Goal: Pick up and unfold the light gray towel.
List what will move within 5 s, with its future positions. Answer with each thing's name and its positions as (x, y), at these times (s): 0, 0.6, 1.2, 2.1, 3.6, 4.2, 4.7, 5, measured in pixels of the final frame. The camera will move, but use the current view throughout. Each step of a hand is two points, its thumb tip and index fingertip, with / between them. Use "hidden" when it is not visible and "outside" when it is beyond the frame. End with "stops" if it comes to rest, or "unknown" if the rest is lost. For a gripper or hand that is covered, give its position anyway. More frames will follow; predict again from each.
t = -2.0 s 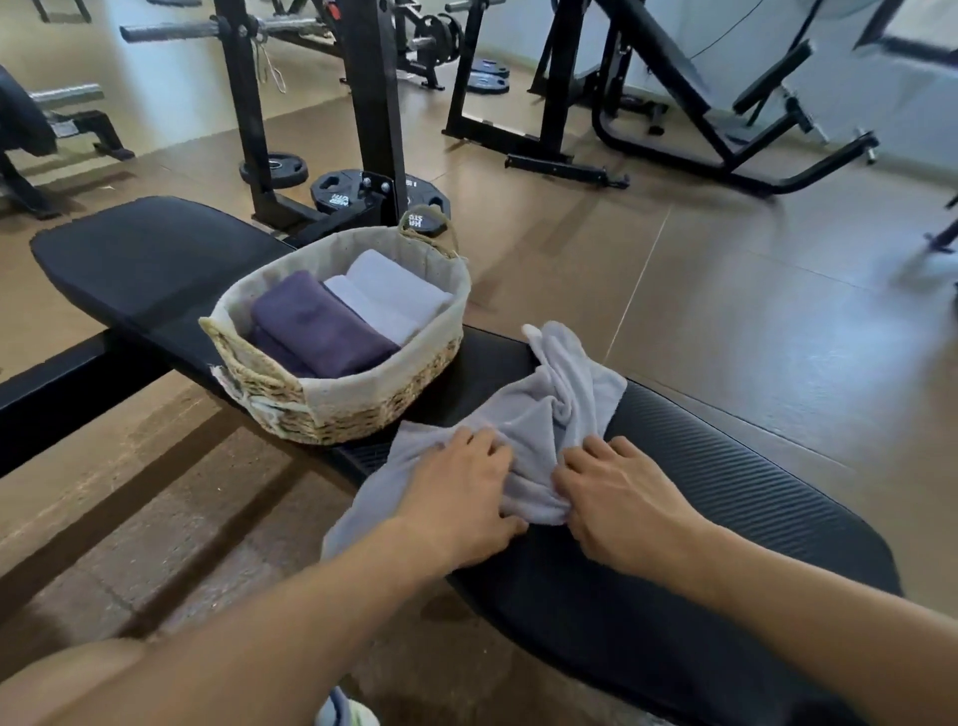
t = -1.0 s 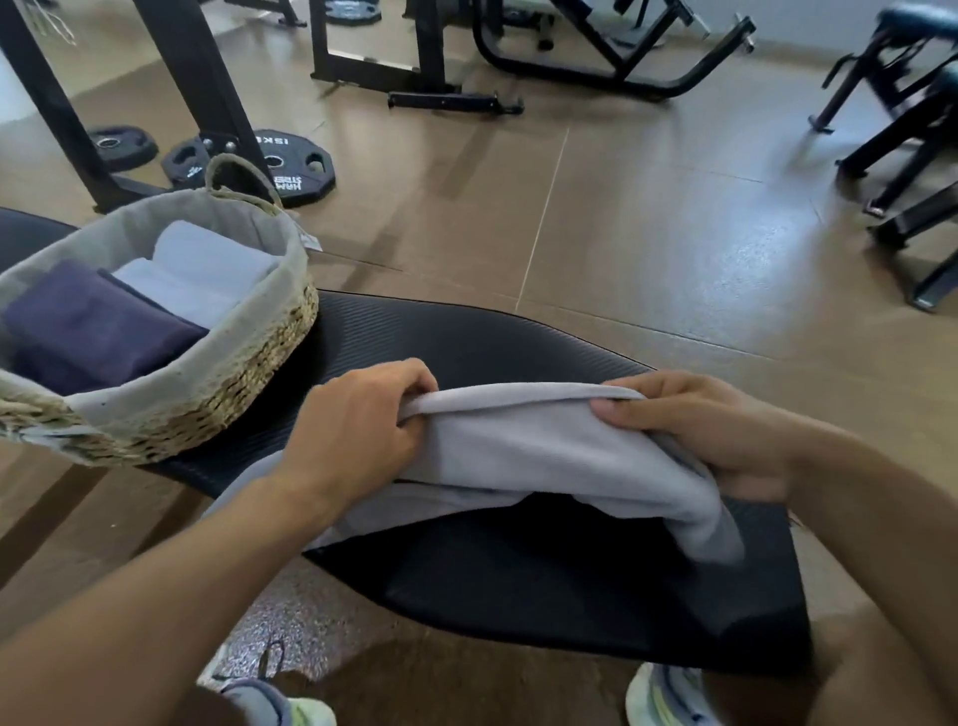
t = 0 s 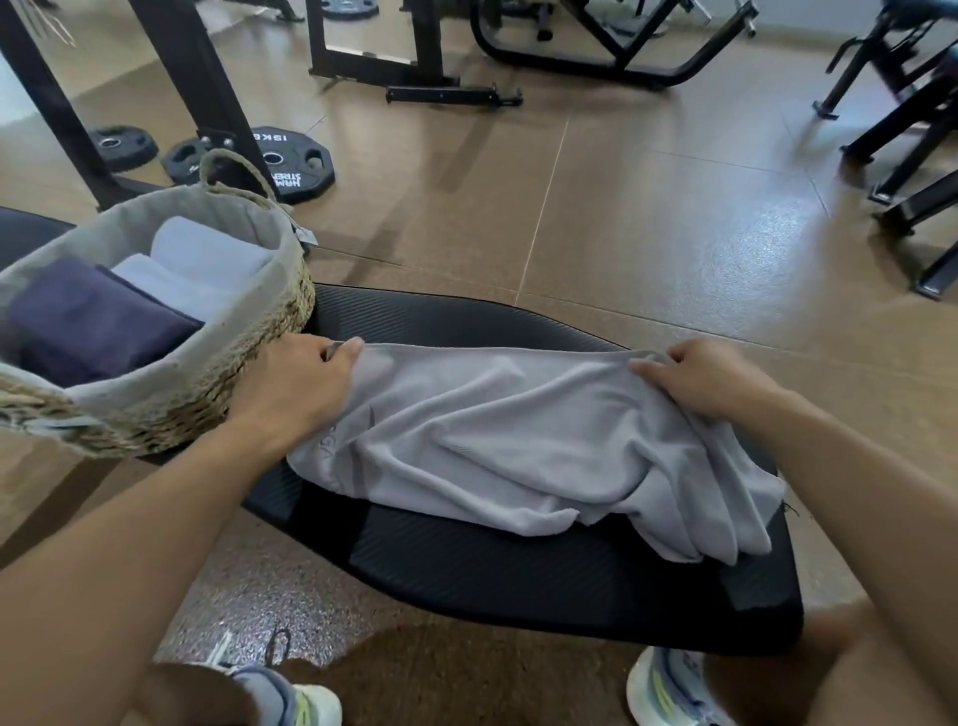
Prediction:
light gray towel: (524, 434) (533, 468) (523, 465) (526, 486) (537, 477) (549, 466) (509, 514) (510, 519)
left hand: (356, 334)/(325, 391) (506, 397)/(491, 430) (487, 372)/(478, 389) (488, 386)/(501, 390) (508, 408)/(511, 397) (495, 465)/(494, 469) (398, 428)/(388, 438) (420, 417)/(405, 430)
right hand: (629, 357)/(668, 392) (498, 394)/(481, 396) (527, 442)/(519, 423) (506, 382)/(483, 367) (503, 400)/(506, 398) (576, 372)/(526, 352) (551, 429)/(560, 432) (558, 458)/(566, 448)

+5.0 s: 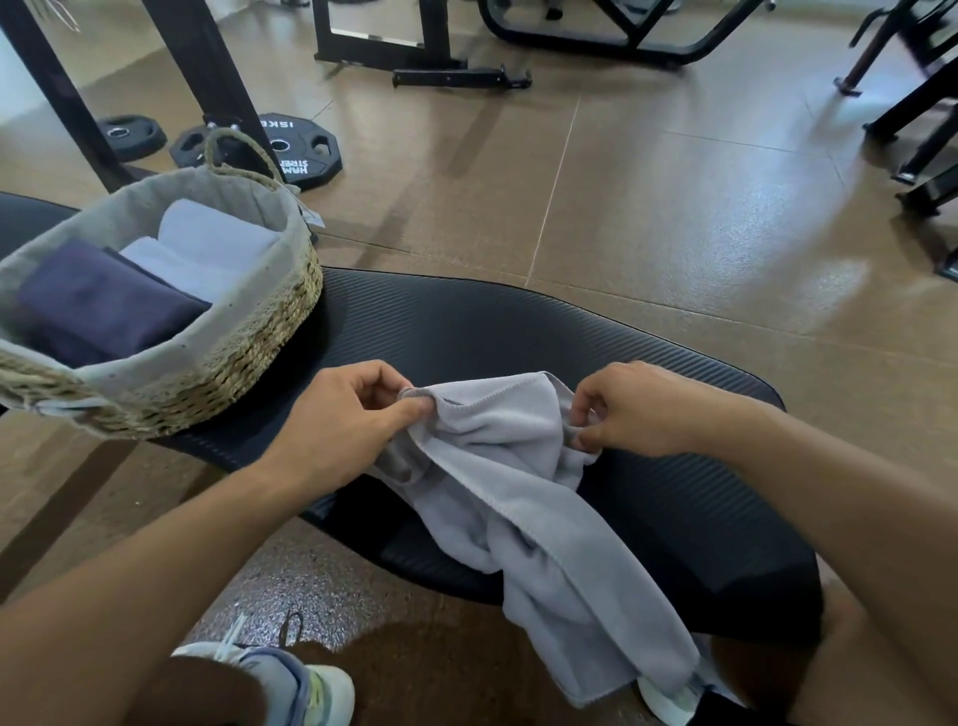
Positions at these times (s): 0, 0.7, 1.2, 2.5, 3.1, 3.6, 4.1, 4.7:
light gray towel: (521, 501) (489, 484) (487, 486) (687, 571) (581, 544) (651, 31) (549, 436) (546, 484)
left hand: (430, 398)/(414, 411) (334, 348)/(347, 349) (341, 351)/(347, 359) (197, 174)/(211, 207) (366, 347)/(362, 351) outside (365, 531)/(360, 532) (525, 379)/(517, 322)
right hand: (569, 441)/(577, 431) (588, 434)/(576, 398) (562, 409)/(571, 394) unknown

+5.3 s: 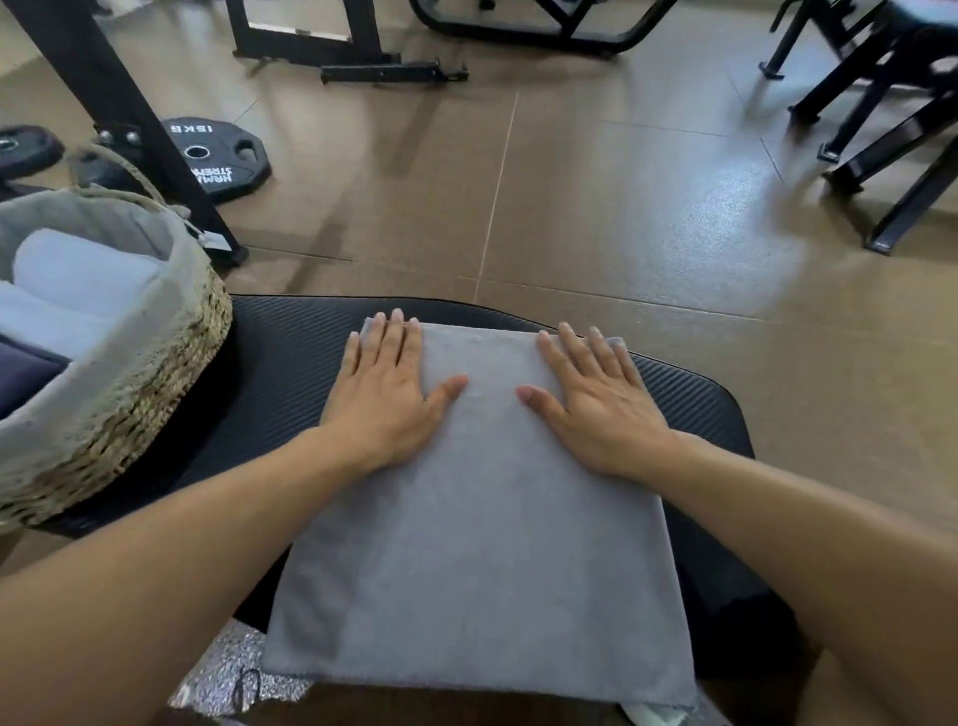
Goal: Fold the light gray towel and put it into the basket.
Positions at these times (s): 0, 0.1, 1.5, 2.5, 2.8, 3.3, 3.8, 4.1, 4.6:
light gray towel: (486, 516) (488, 516) (477, 443) (492, 540) (497, 530) (485, 488) (491, 483) (495, 494) (531, 482)
left hand: (457, 371)/(409, 316) (456, 374)/(410, 316) (367, 553)/(417, 540) (330, 554)/(328, 597) (325, 501)/(320, 540) (320, 431)/(315, 445) (335, 425)/(318, 424) (341, 457)/(314, 451) (401, 433)/(391, 398)
right hand: (525, 385)/(543, 332) (540, 365)/(554, 324) (641, 478)/(648, 476) (677, 553)/(682, 561) (647, 473)/(650, 475) (596, 407)/(609, 407) (592, 411)/(605, 394) (590, 417)/(605, 421) (614, 361)/(615, 380)

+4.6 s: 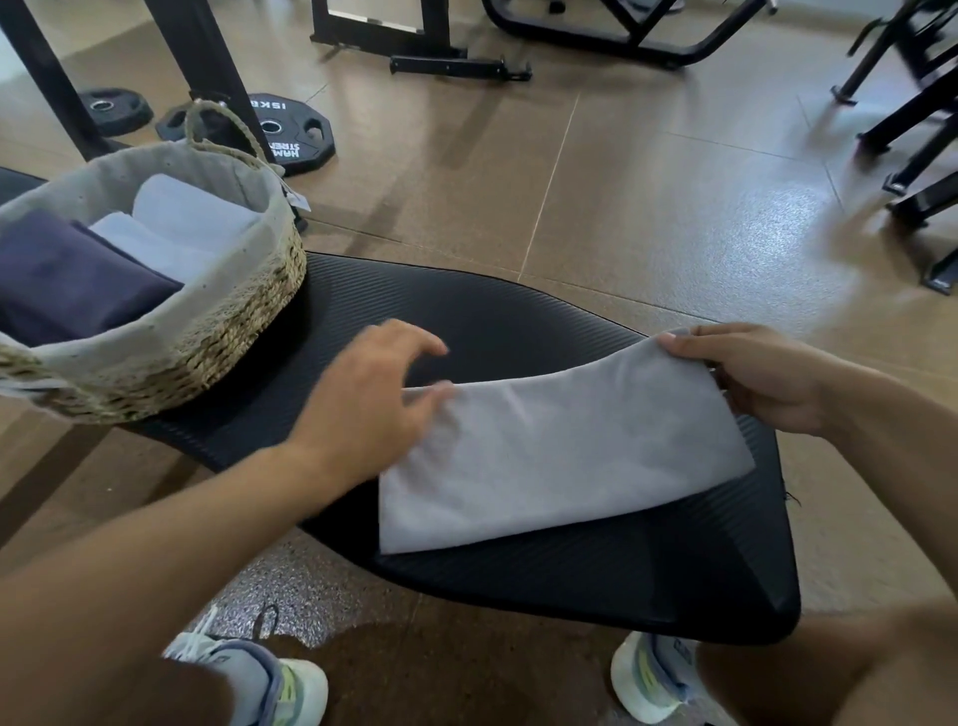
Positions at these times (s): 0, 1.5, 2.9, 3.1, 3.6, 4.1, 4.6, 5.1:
light gray towel: (561, 446) (441, 484) (446, 478) (485, 481) (517, 488) (491, 404) (508, 434) (504, 442)
left hand: (451, 383)/(445, 352) (401, 383)/(397, 401) (420, 423)/(424, 375) (435, 416)/(410, 424) (475, 469)/(470, 429) (436, 410)/(435, 363) (415, 426)/(442, 436) (471, 443)/(462, 415)
right hand: (654, 342)/(653, 361) (405, 403)/(404, 390) (432, 457)/(470, 356) (493, 436)/(527, 376) (528, 448)/(543, 410) (545, 406)/(542, 366) (591, 416)/(574, 430) (526, 466)/(520, 399)

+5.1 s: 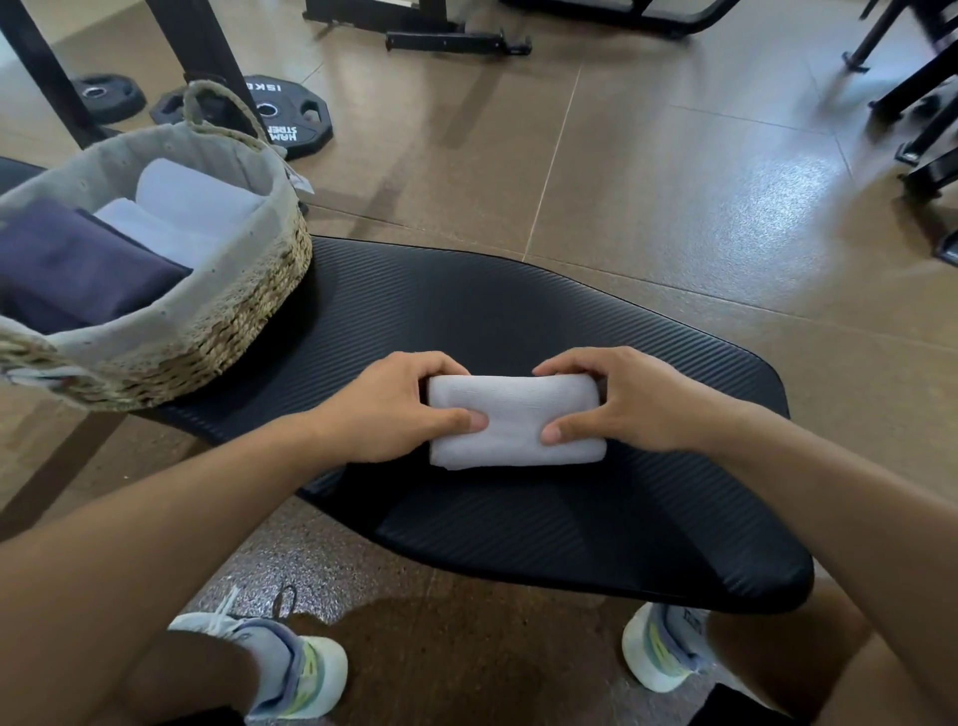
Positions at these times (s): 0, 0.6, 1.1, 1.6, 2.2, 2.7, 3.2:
light gray towel: (516, 421) (500, 416) (468, 360) (446, 390) (224, 228) (143, 196) (143, 205)
left hand: (484, 422)/(474, 395) (524, 428)/(494, 405) (479, 346)/(455, 308) (426, 317)/(425, 320) (94, 156)/(97, 130) (186, 269)/(74, 220) (189, 260)/(91, 213)
right hand: (539, 443)/(531, 378) (522, 420)/(530, 351) (472, 332)/(472, 292) (449, 355)/(430, 302) (239, 180)/(207, 166) (146, 150)/(164, 183) (149, 184)/(118, 127)

